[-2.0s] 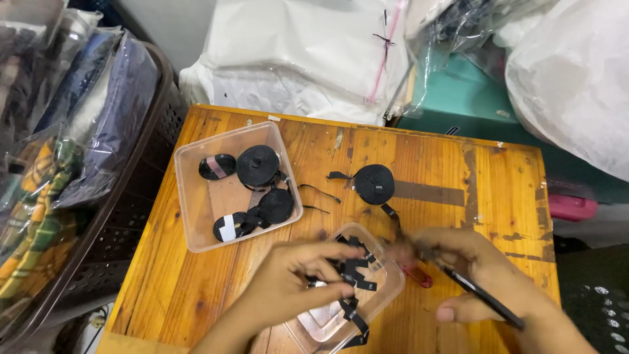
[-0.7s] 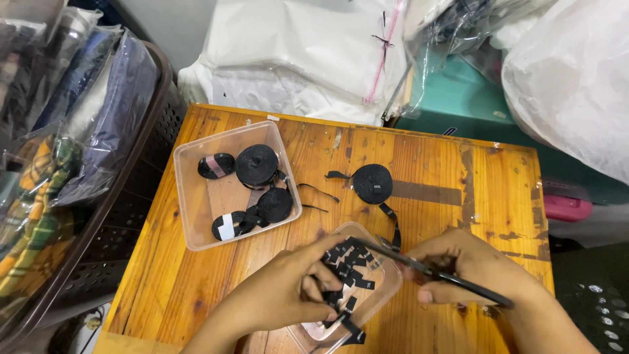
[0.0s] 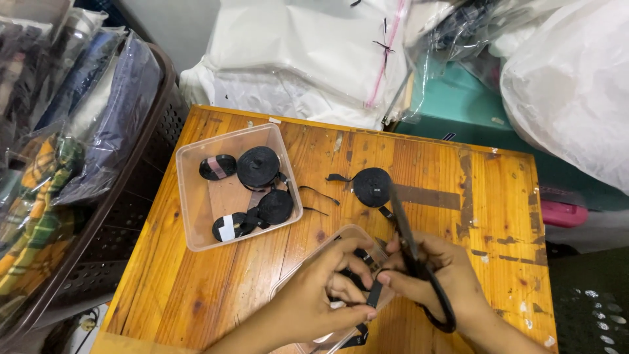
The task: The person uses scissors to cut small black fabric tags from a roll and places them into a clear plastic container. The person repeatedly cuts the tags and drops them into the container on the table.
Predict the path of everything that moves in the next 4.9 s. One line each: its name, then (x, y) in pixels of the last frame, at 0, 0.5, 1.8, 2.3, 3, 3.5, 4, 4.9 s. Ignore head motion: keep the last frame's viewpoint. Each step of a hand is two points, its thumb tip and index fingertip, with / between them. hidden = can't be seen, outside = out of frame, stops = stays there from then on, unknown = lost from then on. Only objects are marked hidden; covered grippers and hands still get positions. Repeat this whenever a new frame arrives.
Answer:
black metal scissors: (417, 261) (428, 252) (434, 287) (399, 279) (417, 246) (447, 299) (445, 288) (438, 277)
black fabric tag strip: (374, 293) (369, 295) (354, 282) (362, 294) (369, 297) (350, 276) (351, 280) (329, 323)
left hand: (373, 316)/(374, 249) (373, 315)/(382, 283) (355, 303)/(363, 255) (367, 311)/(354, 217) (370, 319)/(381, 288) (351, 301)/(357, 252) (353, 309)/(363, 254) (335, 319)/(341, 229)
right hand: (382, 277)/(390, 251) (412, 289)/(394, 250) (420, 315)/(418, 302) (366, 298)/(372, 278) (385, 264)/(395, 241) (439, 335)/(413, 307) (432, 319)/(422, 303) (444, 307)/(409, 286)

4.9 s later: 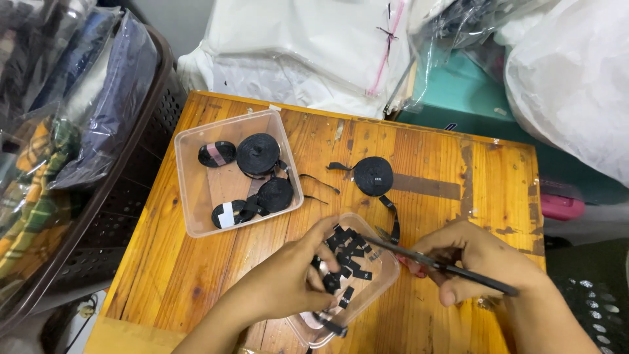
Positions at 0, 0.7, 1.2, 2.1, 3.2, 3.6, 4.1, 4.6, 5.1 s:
black metal scissors: (438, 265) (415, 244) (448, 246) (442, 278) (413, 246) (415, 241) (438, 282) (423, 281) (403, 264)
black fabric tag strip: (329, 310) (372, 284) (361, 276) (355, 273) (370, 282) (369, 291) (310, 307) (313, 311) (305, 324)
shallow clear plastic container of cut tags: (337, 279) (330, 283) (339, 281) (339, 281) (321, 285) stops
left hand: (335, 306)/(342, 217) (370, 307)/(376, 246) (359, 304)/(367, 253) (359, 293)/(370, 247) (368, 303)/(374, 241) (372, 313)/(380, 286) (342, 278)/(345, 239) (349, 286)/(356, 255) (345, 302)/(357, 217)
right hand: (444, 295)/(409, 274) (382, 261)/(393, 242) (452, 290)/(402, 232) (419, 299)/(412, 292) (378, 263)/(392, 242) (384, 261)/(392, 235) (408, 306)/(408, 297) (403, 304)/(396, 293) (381, 298)/(372, 256)

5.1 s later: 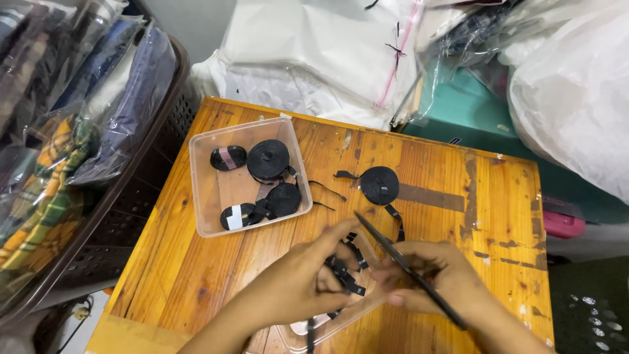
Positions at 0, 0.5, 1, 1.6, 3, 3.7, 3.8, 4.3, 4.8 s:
black metal scissors: (408, 269) (426, 252) (414, 251) (423, 238) (430, 274) (429, 276) (428, 277) (434, 269) (435, 269)
black fabric tag strip: (312, 325) (376, 288) (375, 287) (379, 289) (324, 314) (326, 316) (326, 316) (325, 317) (329, 303)
left hand: (351, 305)/(365, 221) (373, 308)/(377, 254) (375, 311)/(377, 255) (374, 313)/(382, 255) (359, 293)/(368, 268) (360, 295)/(368, 273) (360, 295)/(368, 273) (358, 297)/(365, 272) (349, 274)/(355, 235)
right hand: (386, 302)/(377, 261) (390, 270)/(399, 246) (383, 278)/(390, 247) (392, 266)/(398, 233) (424, 315)/(402, 276) (413, 282)/(389, 274) (413, 284)/(389, 272) (410, 277)/(392, 263) (440, 307)/(402, 270)

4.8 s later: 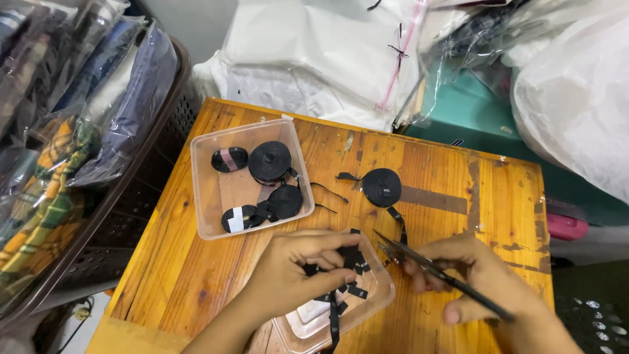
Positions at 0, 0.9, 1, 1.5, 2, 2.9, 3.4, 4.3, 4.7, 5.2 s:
black metal scissors: (440, 273) (438, 286) (437, 286) (428, 284) (433, 279) (430, 246) (462, 267) (434, 289) (431, 290) (406, 266)
black fabric tag strip: (333, 307) (355, 271) (354, 272) (355, 272) (321, 296) (381, 290) (358, 275) (358, 272) (355, 275) (367, 284)
left hand: (354, 277)/(359, 238) (360, 285)/(367, 249) (362, 284)/(367, 249) (363, 285)/(369, 249) (319, 311)/(350, 228) (379, 316)/(380, 274) (359, 296)/(366, 253) (362, 292)/(372, 249) (359, 297)/(374, 247) (374, 301)/(364, 214)
right hand: (446, 312)/(406, 273) (417, 304)/(418, 305) (416, 303)/(412, 303) (411, 302)/(398, 295) (417, 298)/(409, 287) (395, 265)/(406, 244) (455, 301)/(413, 264) (410, 307)/(392, 293) (412, 312)/(394, 296) (378, 293)/(381, 263)

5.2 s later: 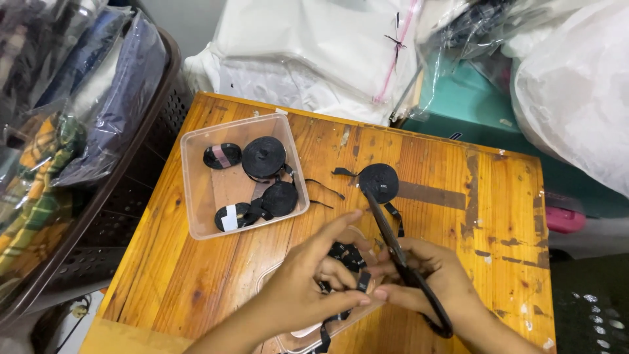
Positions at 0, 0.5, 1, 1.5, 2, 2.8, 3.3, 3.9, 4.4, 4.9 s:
black metal scissors: (403, 264) (433, 245) (460, 256) (445, 276) (443, 288) (435, 281) (402, 270) (408, 261) (425, 246) (417, 245)
black fabric tag strip: (363, 283) (379, 286) (356, 276) (345, 267) (353, 275) (330, 290) (363, 293) (371, 291) (373, 292) (372, 303)
left hand: (370, 302)/(360, 212) (378, 320)/(375, 274) (363, 303)/(371, 261) (351, 291)/(360, 242) (358, 296)/(371, 253) (335, 312)/(349, 227) (366, 312)/(367, 220) (375, 309)/(369, 218) (371, 319)/(385, 270) (371, 331)/(392, 287)
right hand: (374, 292)/(378, 261) (396, 262)/(408, 240) (459, 312)/(414, 236) (433, 302)/(413, 283) (425, 315)/(420, 301) (435, 306)/(418, 293) (372, 304)/(378, 271) (374, 295)/(387, 263) (388, 266)/(405, 247) (387, 270)/(396, 247)

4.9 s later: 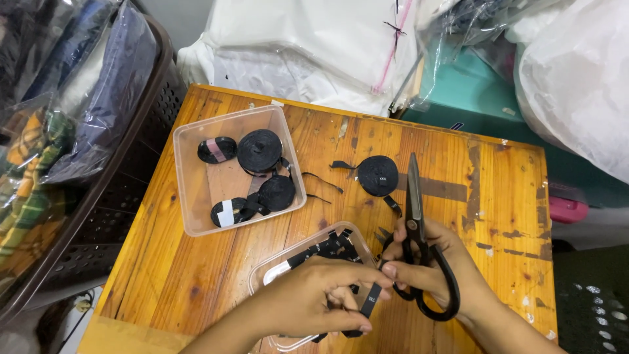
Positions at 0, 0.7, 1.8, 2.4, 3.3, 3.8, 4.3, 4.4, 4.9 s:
black metal scissors: (417, 240) (444, 290) (435, 281) (410, 252) (456, 253) (455, 280) (433, 286) (430, 285) (426, 280)
black fabric tag strip: (371, 300) (345, 271) (310, 298) (369, 289) (357, 277) (348, 269) (360, 282) (358, 283) (311, 287)
left hand: (369, 329)/(390, 284) (352, 303)/(366, 248) (322, 304)/(343, 225) (373, 307)/(378, 237) (362, 301)/(372, 250) (353, 295)/(366, 244) (367, 308)/(380, 258) (363, 309)/(376, 256) (316, 307)/(336, 225)
right hand: (386, 266)/(395, 242) (432, 328)/(421, 305) (424, 313)/(416, 289) (372, 274)/(386, 250) (470, 305)/(440, 250) (461, 315)/(412, 282) (431, 314)/(411, 300) (430, 315)/(409, 294) (421, 311)/(408, 291)

